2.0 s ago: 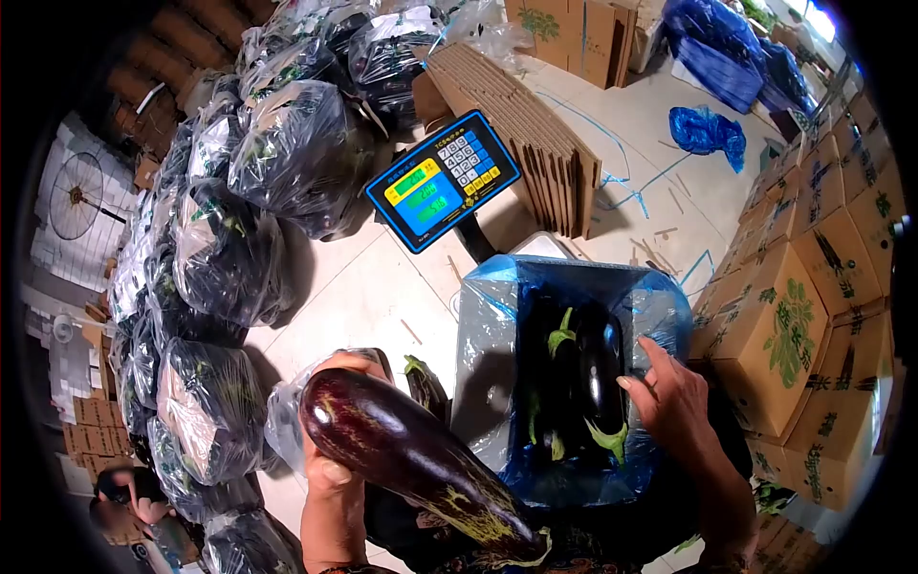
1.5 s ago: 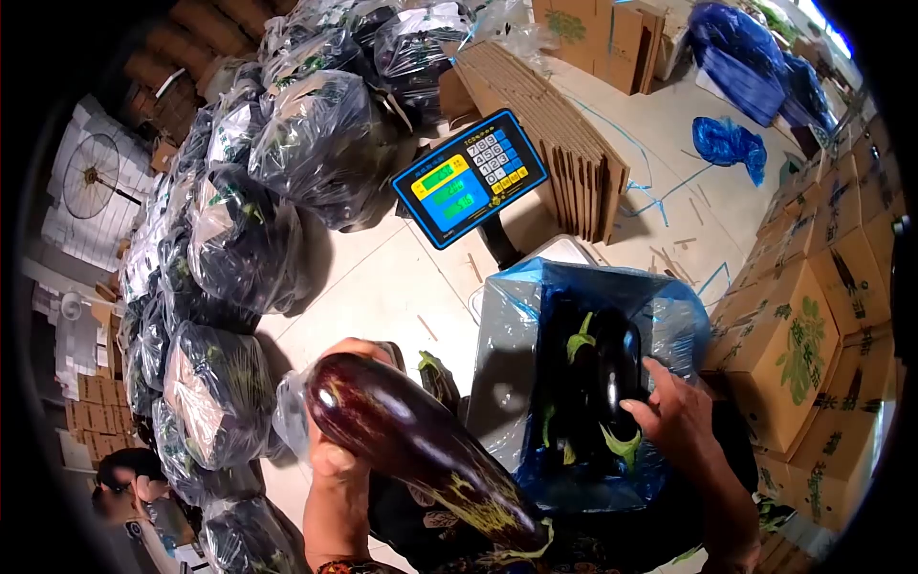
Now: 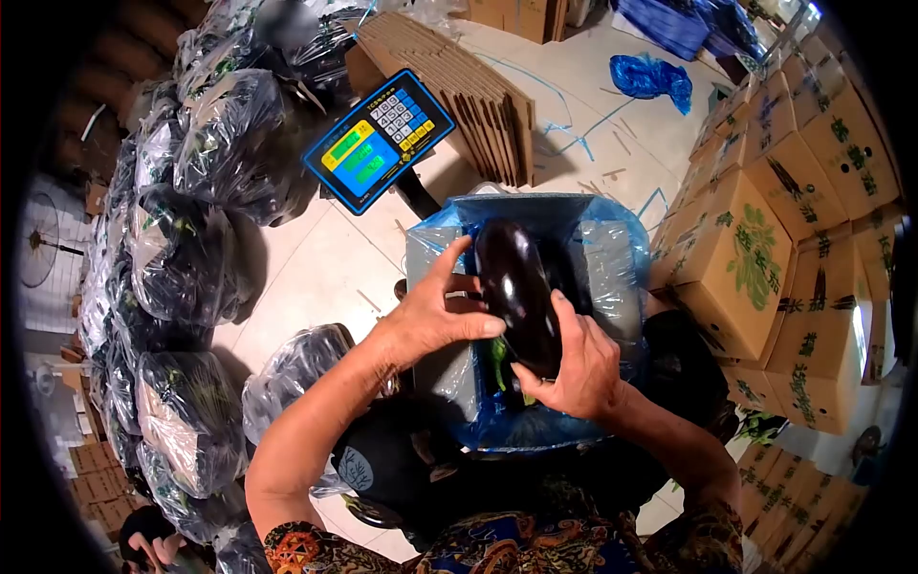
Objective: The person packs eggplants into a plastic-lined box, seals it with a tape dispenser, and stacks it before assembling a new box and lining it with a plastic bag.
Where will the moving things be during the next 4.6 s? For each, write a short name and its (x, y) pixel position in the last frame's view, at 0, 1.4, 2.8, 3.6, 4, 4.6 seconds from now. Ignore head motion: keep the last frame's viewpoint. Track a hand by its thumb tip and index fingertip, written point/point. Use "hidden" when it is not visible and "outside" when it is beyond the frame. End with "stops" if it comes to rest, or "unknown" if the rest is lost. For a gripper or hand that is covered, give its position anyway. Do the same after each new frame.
large purple eggplant with scarred skin: (519, 297) (533, 335) (532, 341) (529, 341) (538, 343) (538, 343)
left hand: (504, 327)/(470, 241) (512, 279)/(481, 219) (522, 291)/(508, 225) (521, 282)/(515, 232) (461, 208)/(448, 174) (438, 222)/(438, 220)
right hand: (525, 366)/(560, 290) (535, 336)/(531, 315) (539, 306)/(563, 277) (531, 303)/(549, 271) (601, 230)/(612, 195) (619, 240)/(620, 233)

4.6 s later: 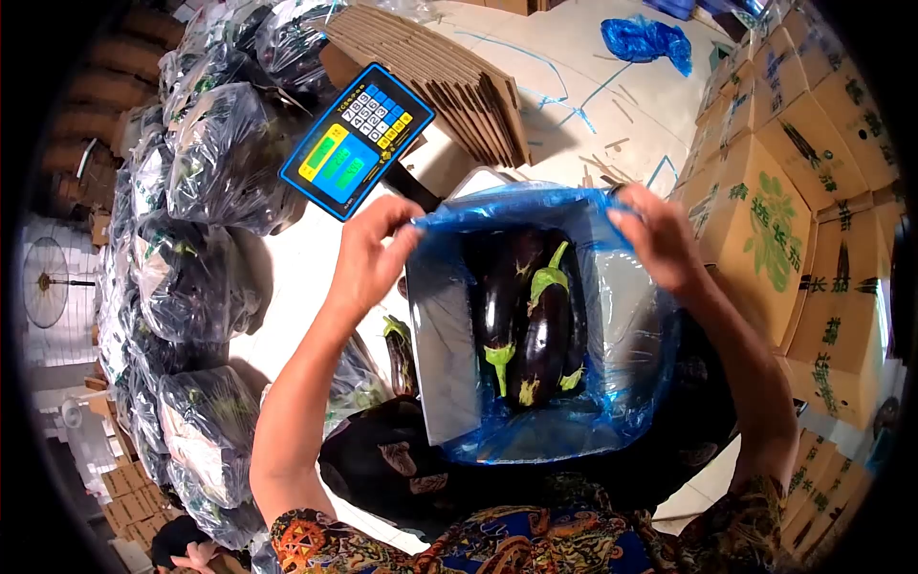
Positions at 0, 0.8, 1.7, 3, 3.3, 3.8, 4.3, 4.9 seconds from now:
blue plastic liner bag: (539, 321) (536, 315) (543, 349) (592, 338) (616, 338) (555, 336) (520, 311) (533, 316)
left hand: (414, 229)/(415, 226) (394, 223)/(395, 219) (464, 456)/(471, 441) (578, 383)/(583, 380) (644, 355)/(670, 310) (503, 306)/(509, 296) (589, 358)/(585, 345) (548, 400)/(567, 403)
right hand: (620, 228)/(621, 220) (638, 311)/(642, 277) (639, 434)/(645, 415) (611, 461)/(630, 393) (602, 412)/(595, 388) (628, 399)/(616, 362) (547, 279)/(543, 270) (559, 385)/(542, 368)

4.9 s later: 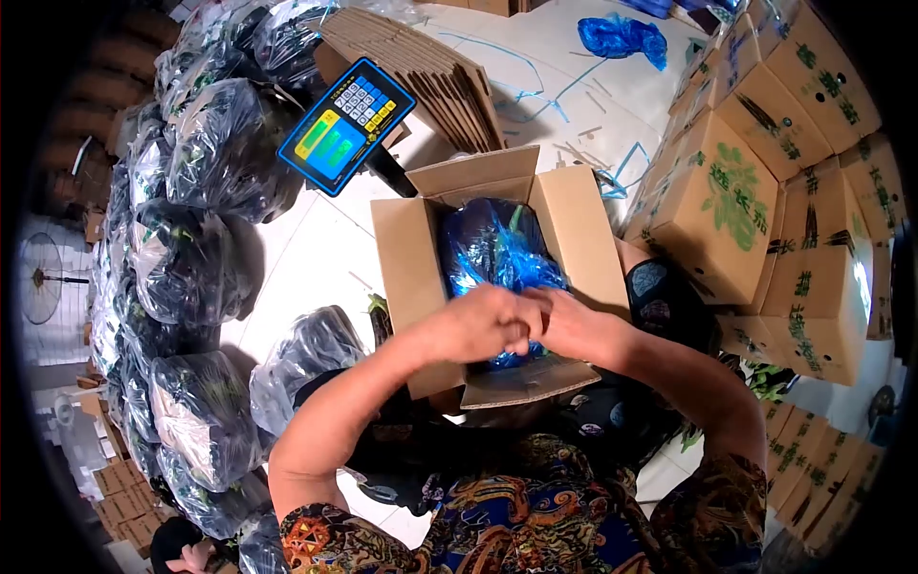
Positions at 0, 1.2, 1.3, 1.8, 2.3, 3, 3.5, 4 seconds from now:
cardboard box with green print: (499, 278) (501, 285) (502, 287) (501, 292) (497, 284) (477, 286) (502, 279) (499, 278)
blue plastic liner bag: (499, 265) (511, 302) (512, 308) (478, 286) (478, 286) (478, 286) (478, 286) hidden
left hand: (513, 336)/(532, 340) (503, 250)/(506, 217) (518, 260)/(515, 221) (519, 257)/(517, 221) (532, 267)/(516, 227) (503, 262)/(510, 233) (460, 228)/(424, 185) (498, 236)/(478, 188)
right hand: (529, 336)/(512, 320) (505, 301)/(532, 247) (503, 304)/(530, 250) (553, 376)/(558, 356) (545, 330)/(541, 278) (512, 290)/(538, 274) (502, 246)/(517, 187) (512, 225)/(522, 183)

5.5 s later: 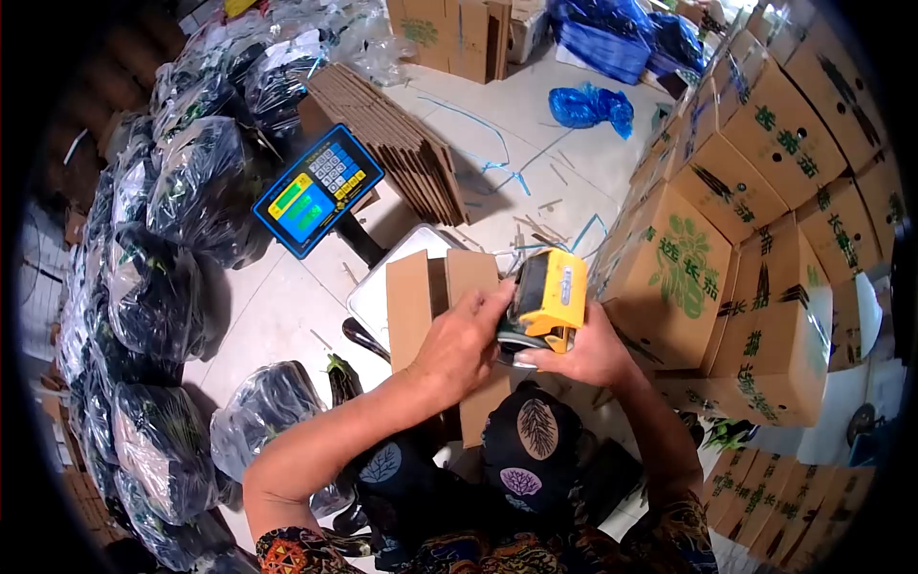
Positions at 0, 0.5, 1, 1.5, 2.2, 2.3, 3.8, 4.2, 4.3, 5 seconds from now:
cardboard box with green print: (448, 344) (448, 344) (448, 344) (448, 344) (452, 346) (456, 345) (445, 334) (450, 341) (461, 343) (419, 316)
yellow tape dispenser: (545, 304) (501, 321) (459, 331) (454, 335) (467, 340) (466, 342) (555, 347) (539, 352) (554, 361) (391, 302)
left hand: (489, 343)/(507, 285) (441, 307)/(456, 316) (401, 315)/(403, 329) (321, 329)/(328, 342) (406, 339)/(400, 338) (405, 339)/(400, 335) (448, 266)/(445, 261) (398, 312)/(417, 321) (409, 308)/(431, 322) (375, 275)/(383, 272)
right hand: (526, 361)/(538, 281) (489, 359)/(495, 299) (473, 356)/(460, 306) (476, 353)/(463, 312) (483, 350)/(468, 311) (487, 349)/(471, 310) (567, 356)/(558, 321) (545, 365)/(539, 330) (559, 376)/(553, 336) (418, 316)/(419, 289)

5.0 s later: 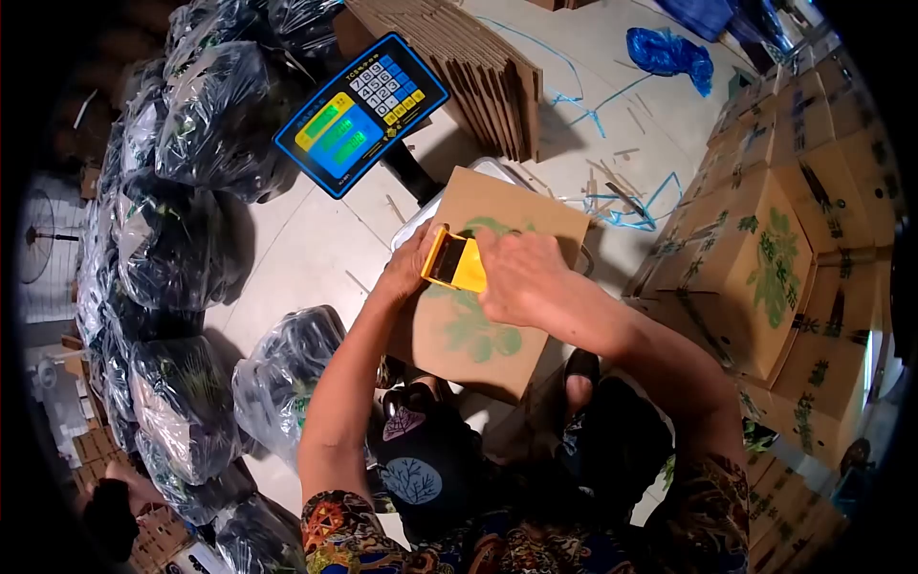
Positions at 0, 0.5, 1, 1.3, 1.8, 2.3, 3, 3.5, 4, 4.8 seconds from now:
cardboard box with green print: (493, 284) (496, 285) (519, 302) (518, 301) (486, 285) (475, 287) (471, 285) (528, 305) (533, 306) (521, 323)
yellow tape dispenser: (456, 261) (602, 323) (611, 336) (545, 304) (504, 290) (602, 331) (583, 297) (669, 273) (651, 262) (602, 302)
left hand: (436, 223)/(442, 216) (444, 224)/(440, 226) (462, 238)/(480, 254) (448, 244)/(454, 251) (425, 232)/(427, 230) (419, 230)/(417, 239) (418, 229)/(418, 232) (557, 312)/(546, 240) (500, 309)/(477, 254) (401, 256)/(410, 267)
right hand: (494, 287)/(498, 251) (612, 346)/(628, 323) (613, 352)/(623, 317) (580, 334)/(584, 290) (545, 323)/(547, 272) (601, 352)/(616, 322) (552, 317)/(551, 303) (682, 294)/(659, 250) (658, 269)/(647, 227) (621, 325)/(610, 277)

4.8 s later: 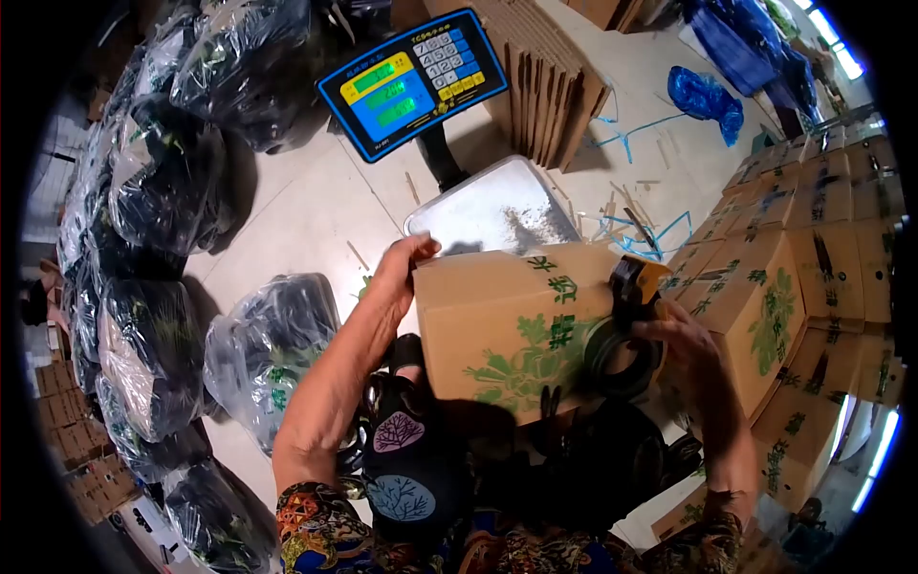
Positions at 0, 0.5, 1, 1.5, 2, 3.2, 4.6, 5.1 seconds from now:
cardboard box with green print: (534, 330) (531, 325) (521, 287) (531, 305) (517, 294) (517, 294) (481, 285) (529, 301)
yellow tape dispenser: (628, 324) (639, 310) (667, 334) (646, 376) (621, 335) (511, 282) (511, 280) (568, 295)
left hand: (424, 238)/(429, 251) (429, 261)/(443, 263) (413, 206)/(449, 212) (451, 199)/(471, 216) (590, 297)/(586, 304) (336, 228)/(343, 245) (441, 193)/(467, 186) (481, 215)/(461, 178)
right hand: (641, 349)/(641, 302) (656, 305)/(639, 300) (686, 346)/(663, 308) (649, 394)/(640, 350) (605, 377)/(643, 313) (533, 323)/(554, 258) (524, 309)/(537, 266) (594, 331)/(601, 274)

